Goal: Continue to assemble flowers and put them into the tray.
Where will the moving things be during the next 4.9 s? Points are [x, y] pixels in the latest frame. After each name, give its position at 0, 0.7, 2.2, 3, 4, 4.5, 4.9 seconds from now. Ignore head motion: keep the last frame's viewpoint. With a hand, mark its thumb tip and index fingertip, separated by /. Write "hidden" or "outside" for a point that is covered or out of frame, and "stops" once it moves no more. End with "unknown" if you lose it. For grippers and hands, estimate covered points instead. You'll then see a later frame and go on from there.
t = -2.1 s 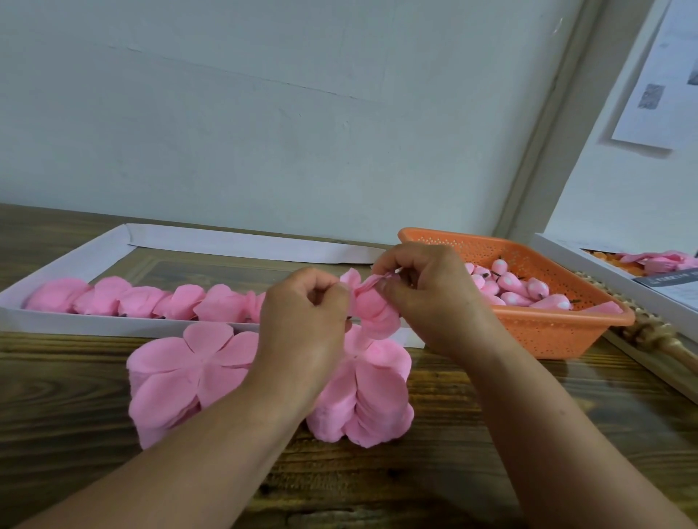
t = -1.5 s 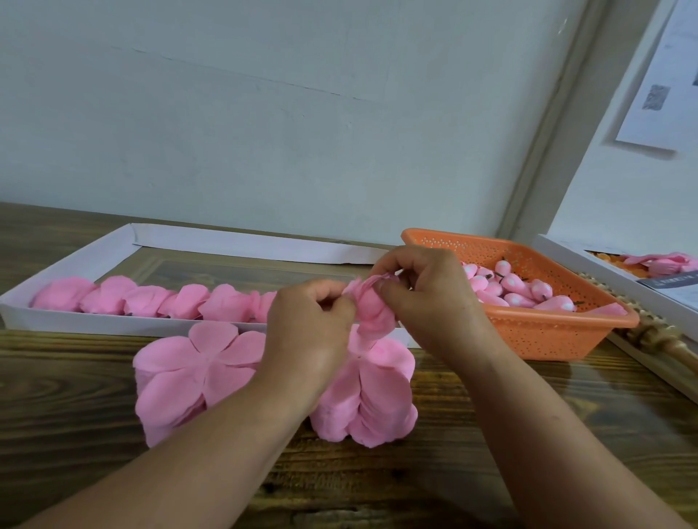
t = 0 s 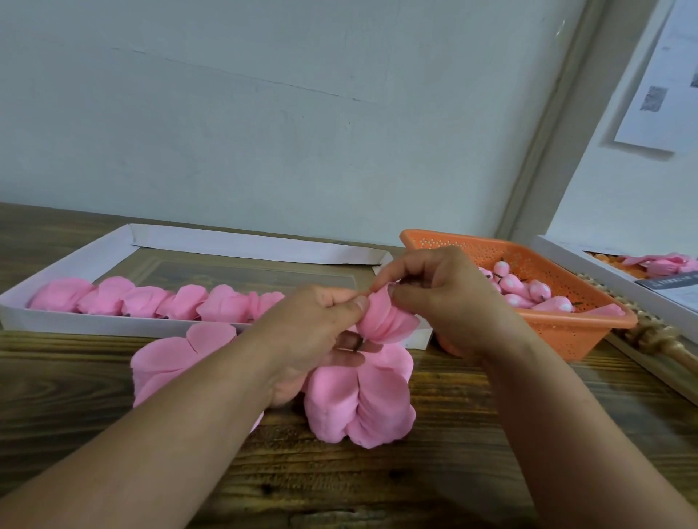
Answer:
pink fabric rose: [384, 316] [390, 316] [389, 299] [387, 299] [391, 297] stops
left hand: [368, 301]/[391, 309] [389, 314]/[398, 318] [394, 311]/[414, 301] [388, 305]/[413, 298] [388, 308]/[407, 306] [389, 304]/[392, 279] [389, 302]/[391, 289]
right hand: [392, 293]/[372, 291] [394, 301]/[374, 298] [392, 290]/[389, 279] [378, 286]/[384, 293] [404, 289]/[378, 247] [390, 295]/[376, 281] [387, 293]/[376, 278]

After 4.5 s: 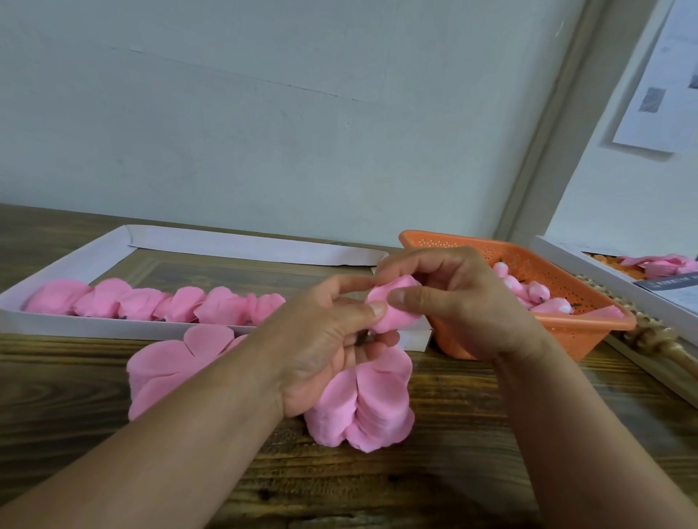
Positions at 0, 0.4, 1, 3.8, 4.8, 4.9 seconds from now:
pink fabric rose: [394, 303] [392, 302] [378, 283] [349, 307] [307, 279] [297, 267]
left hand: [388, 306]/[391, 282] [389, 305]/[391, 292] [372, 289]/[388, 289] [390, 285]/[388, 307] [331, 237]/[334, 278] [311, 212]/[315, 255]
right hand: [389, 298]/[376, 284] [386, 296]/[375, 281] [407, 295]/[393, 269] [405, 254]/[395, 237] [305, 304]/[308, 290] [326, 289]/[336, 265]

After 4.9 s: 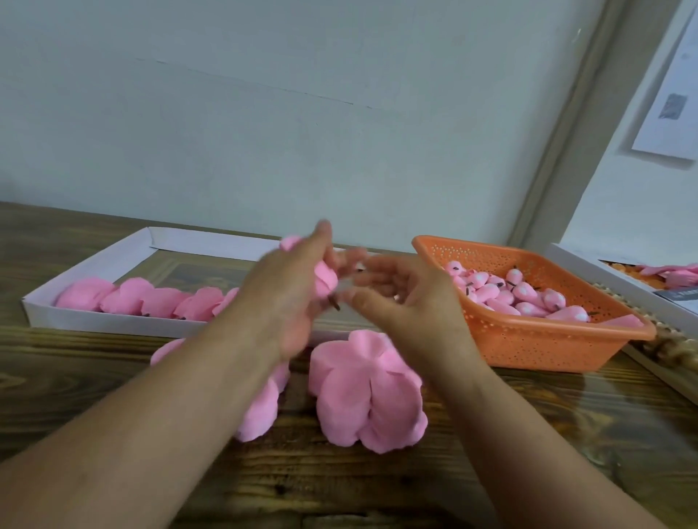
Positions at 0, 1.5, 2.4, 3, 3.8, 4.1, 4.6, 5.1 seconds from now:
pink five-petal fabric sheet: [366, 366] [366, 366] [366, 366] [366, 366] [369, 360] [373, 350] [384, 322] [368, 292]
pink foam flower bud: hidden hidden hidden hidden hidden hidden [506, 247] [424, 266]
left hand: [328, 216]/[332, 257] [333, 309]/[324, 311] [379, 338]/[389, 333] [372, 338]/[374, 341] [370, 344]/[373, 337] [368, 334]/[366, 327] [381, 303]/[381, 301] [353, 292]/[369, 280]
right hand: [342, 291]/[352, 268] [425, 267]/[426, 264] [435, 261]/[434, 260] [502, 313]/[507, 308] [483, 306]/[475, 308] [497, 310]/[486, 307] [496, 253]/[501, 256] [410, 271]/[402, 247]

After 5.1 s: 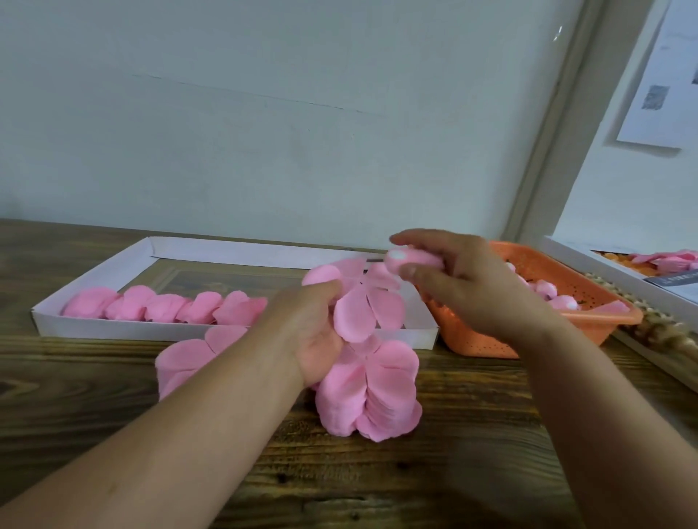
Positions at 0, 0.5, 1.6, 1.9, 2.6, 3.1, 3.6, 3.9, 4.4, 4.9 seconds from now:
pink five-petal fabric sheet: [360, 289] [363, 293] [360, 313] [362, 315] [366, 322] [368, 326] [368, 327] [370, 329] [373, 332] [365, 315]
pink foam flower bud: [411, 261] [404, 288] [383, 303] [388, 305] [384, 307] [385, 307] [388, 309] [391, 308] [398, 312] [386, 295]
left hand: [346, 289]/[361, 277] [346, 283]/[368, 281] [363, 292]/[383, 295] [386, 297]/[397, 306] [365, 296]/[374, 305] [377, 303]/[377, 311] [376, 303]/[379, 311] [383, 306]/[385, 311] [390, 315]/[398, 317] [382, 303]/[395, 308]
right hand: [398, 267]/[389, 244] [389, 297]/[394, 286] [383, 312]/[385, 304] [373, 313]/[379, 307] [373, 315]/[384, 312] [375, 312]/[377, 269] [376, 314]/[386, 308] [379, 320]/[382, 305] [388, 333]/[377, 305] [375, 312]/[371, 302]

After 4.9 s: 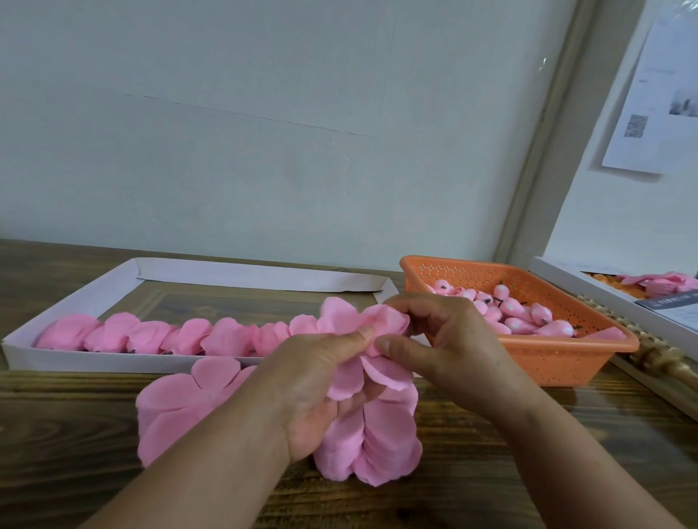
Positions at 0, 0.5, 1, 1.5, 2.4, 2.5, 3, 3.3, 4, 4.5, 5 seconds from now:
pink five-petal fabric sheet: [363, 348] [372, 347] [365, 358] [363, 355] [358, 361] [358, 361] [364, 365] [366, 366] [367, 373] [362, 379] [355, 374]
pink foam flower bud: [385, 327] [382, 330] [377, 333] [374, 331] [370, 341] [370, 340] [373, 336] [375, 333] [377, 340] [375, 343] [369, 344]
left hand: [380, 336]/[394, 341] [380, 333]/[387, 336] [351, 319]/[369, 337] [357, 321]/[370, 328] [354, 326]/[367, 338] [355, 323]/[367, 333] [359, 318]/[381, 331] [359, 314]/[384, 330] [367, 330]/[391, 331] [371, 329]/[390, 332] [364, 329]/[373, 336]
right hand: [373, 345]/[369, 335] [372, 341]/[359, 335] [368, 346]/[362, 337] [363, 343]/[355, 334] [362, 356]/[358, 340] [362, 356]/[357, 340] [361, 353]/[361, 334] [366, 349]/[363, 309] [364, 350]/[367, 333] [380, 359]/[366, 327] [367, 354]/[354, 327]

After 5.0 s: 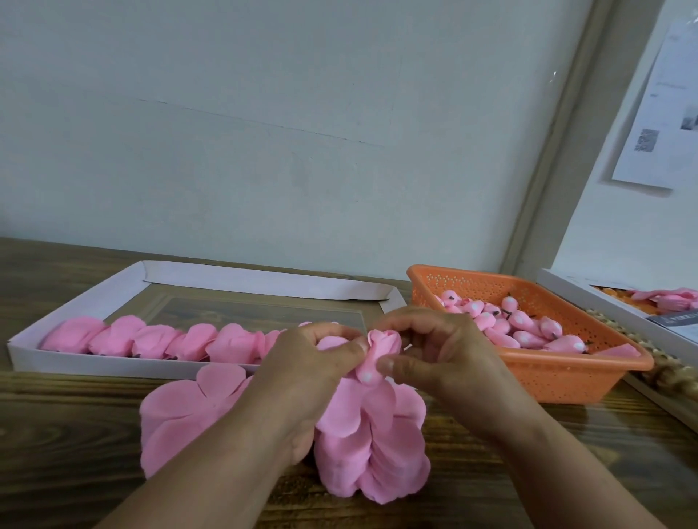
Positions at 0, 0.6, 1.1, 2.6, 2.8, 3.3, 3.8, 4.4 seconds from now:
pink five-petal fabric sheet: [363, 386] [362, 378] [384, 384] [365, 372] [368, 375] [375, 385] [378, 389] [380, 388]
pink foam flower bud: [377, 356] [379, 358] [390, 348] [388, 347] [384, 348] stops
left hand: [373, 340]/[381, 348] [344, 329]/[361, 347] [387, 322]/[407, 359] [369, 341]/[372, 344] [361, 339]/[380, 335] [365, 335]/[385, 358] [368, 347]/[393, 378] [366, 346]/[389, 370]
right hand: [376, 366]/[363, 338] [380, 365]/[375, 351] [381, 361]/[370, 325] [387, 348]/[373, 336] [383, 346]/[370, 337] [380, 361]/[367, 343] [379, 361]/[375, 330] [373, 347]/[381, 346]

